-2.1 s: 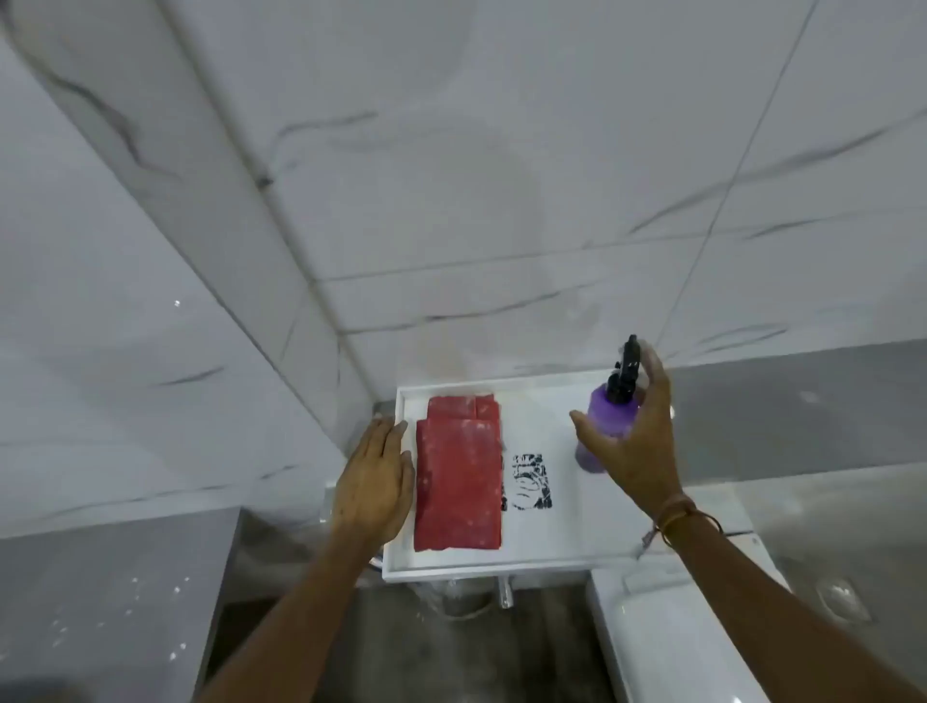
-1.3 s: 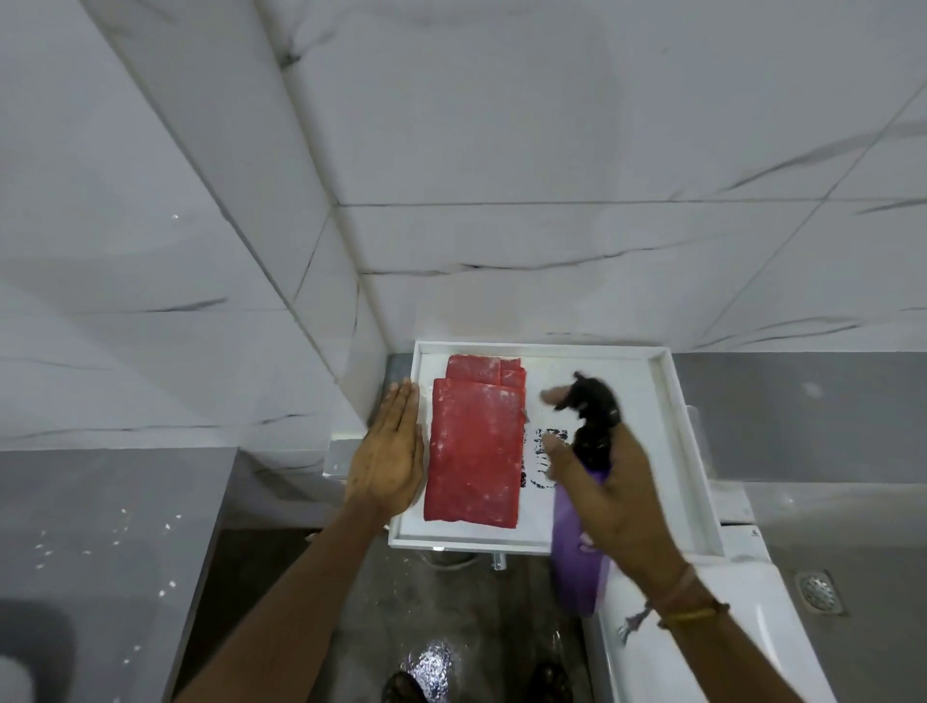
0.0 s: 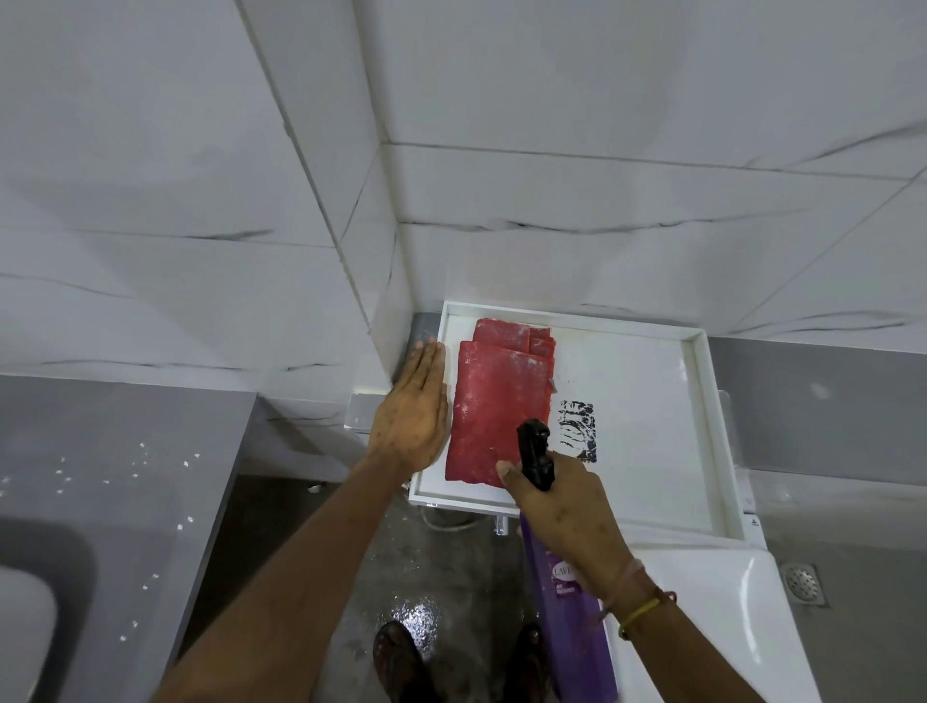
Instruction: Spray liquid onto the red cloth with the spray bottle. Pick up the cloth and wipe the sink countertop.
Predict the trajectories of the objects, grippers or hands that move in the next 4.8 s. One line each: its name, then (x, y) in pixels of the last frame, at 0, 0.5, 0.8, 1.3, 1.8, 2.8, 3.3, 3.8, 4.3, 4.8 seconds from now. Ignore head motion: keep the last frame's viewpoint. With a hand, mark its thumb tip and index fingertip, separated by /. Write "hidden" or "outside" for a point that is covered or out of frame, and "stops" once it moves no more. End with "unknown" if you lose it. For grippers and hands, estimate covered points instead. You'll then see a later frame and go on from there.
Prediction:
purple spray bottle: (562, 573) (570, 531) (578, 548) (674, 435) (691, 389) (673, 392) (673, 392) hidden hidden hidden
red cloth: (501, 403) (501, 403) (501, 403) (501, 403) (501, 403) (505, 472) (362, 658) (213, 523) (42, 496) (84, 488)
left hand: (446, 387)/(435, 342) (446, 388)/(435, 343) (445, 387)/(435, 343) (445, 390)/(435, 346) (466, 404)/(457, 366) (511, 414)/(500, 401) (305, 665)/(321, 611) outside outside outside
right hand: (500, 457)/(515, 481) (521, 415)/(536, 449) (526, 429)/(539, 461) (689, 344)/(696, 325) (720, 324)/(758, 297) (608, 501)/(585, 486) (401, 566)/(370, 532) (178, 495)/(157, 470) outside (24, 536)/outside

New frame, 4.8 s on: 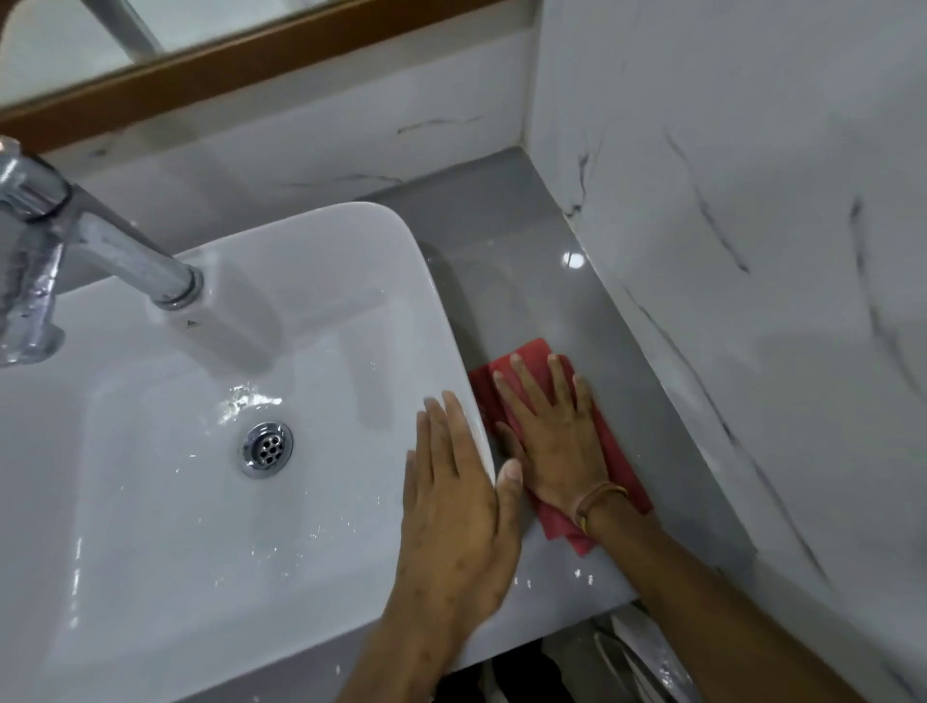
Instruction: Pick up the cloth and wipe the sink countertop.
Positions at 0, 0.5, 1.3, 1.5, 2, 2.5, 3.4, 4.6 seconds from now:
red cloth: (558, 442) (588, 441) (624, 513) (557, 575) (589, 545) outside outside outside
left hand: (510, 456)/(441, 388) (493, 385)/(443, 308) (486, 382)/(446, 307) (490, 380)/(447, 308) (486, 381)/(445, 308) (472, 586)/(464, 507) outside/(179, 694) outside
right hand: (499, 427)/(504, 372) (536, 417)/(542, 365) (573, 496)/(578, 436) (494, 594)/(506, 515) (529, 529)/(543, 457) (493, 612)/(502, 560) (265, 615)/(300, 541) outside

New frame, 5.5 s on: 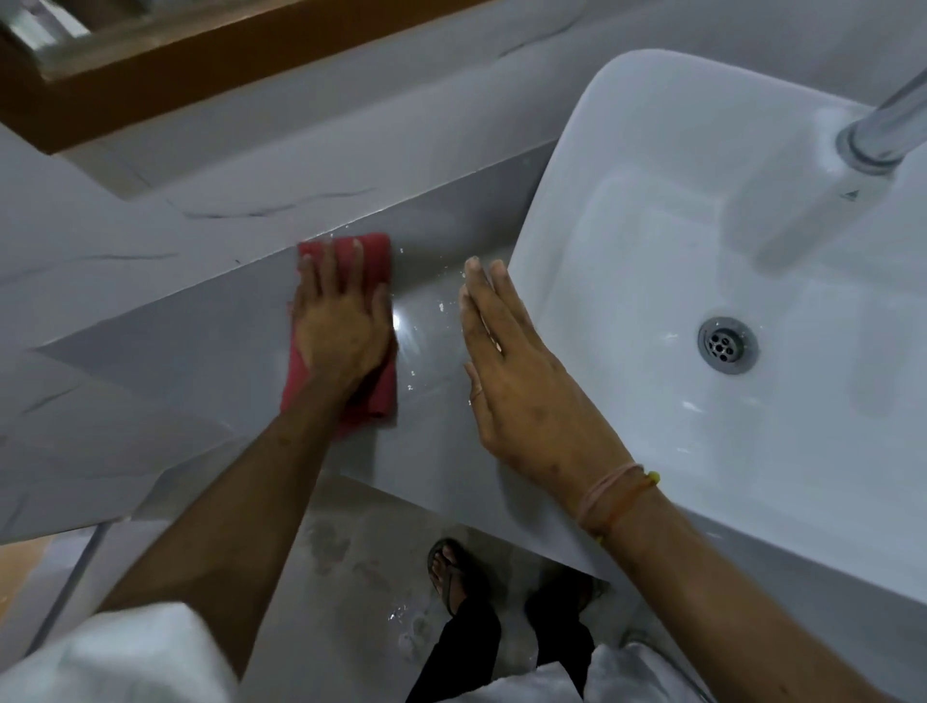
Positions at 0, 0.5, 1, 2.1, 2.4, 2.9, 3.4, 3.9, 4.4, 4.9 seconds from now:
red cloth: (343, 333) (327, 346) (387, 421) (262, 373) (359, 318) (348, 345) (394, 395) (410, 360) (425, 438) (416, 446)
left hand: (379, 288)/(350, 248) (358, 297)/(329, 261) (430, 388)/(414, 336) (301, 321)/(273, 286) (408, 275)/(386, 235) (388, 304)/(368, 262) (452, 361)/(442, 308) (480, 332)/(458, 268) (390, 425)/(344, 395) (411, 448)/(392, 464)
right hand: (480, 363)/(472, 283) (481, 363)/(472, 286) (479, 364)/(473, 286) (489, 364)/(471, 286) (483, 367)/(468, 290) (479, 367)/(468, 292) (477, 369)/(472, 296) (478, 368)/(474, 293) (449, 526)/(445, 474) (421, 454)/(429, 473)

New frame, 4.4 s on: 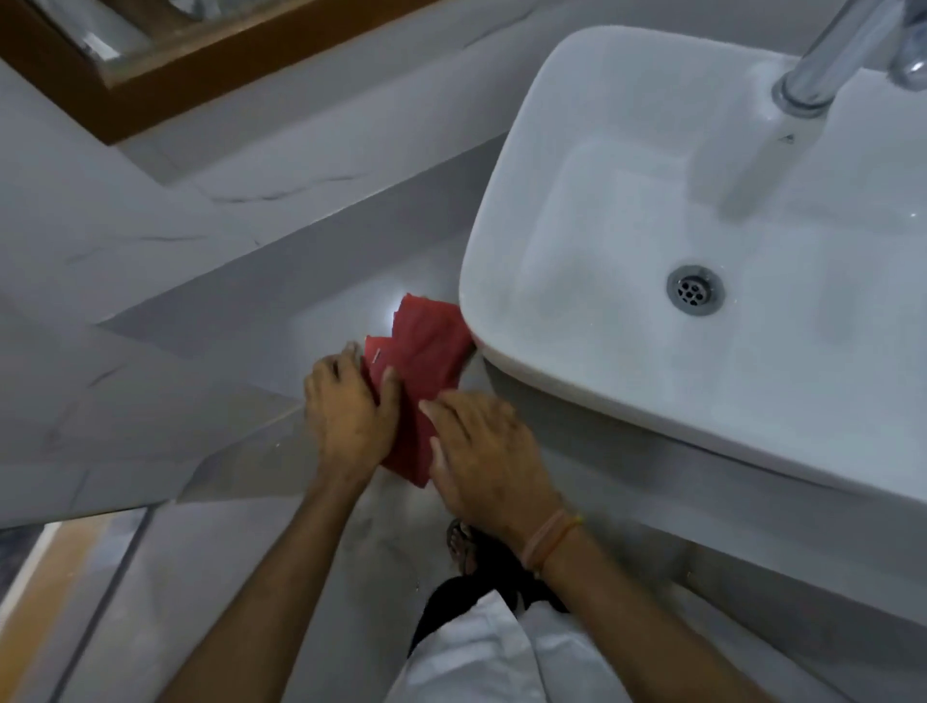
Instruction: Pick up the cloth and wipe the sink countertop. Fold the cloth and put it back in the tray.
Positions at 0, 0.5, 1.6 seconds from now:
left hand: (389, 370)/(350, 349) (409, 392)/(393, 407) unknown
right hand: (436, 440)/(432, 400) (416, 394)/(426, 414) unknown

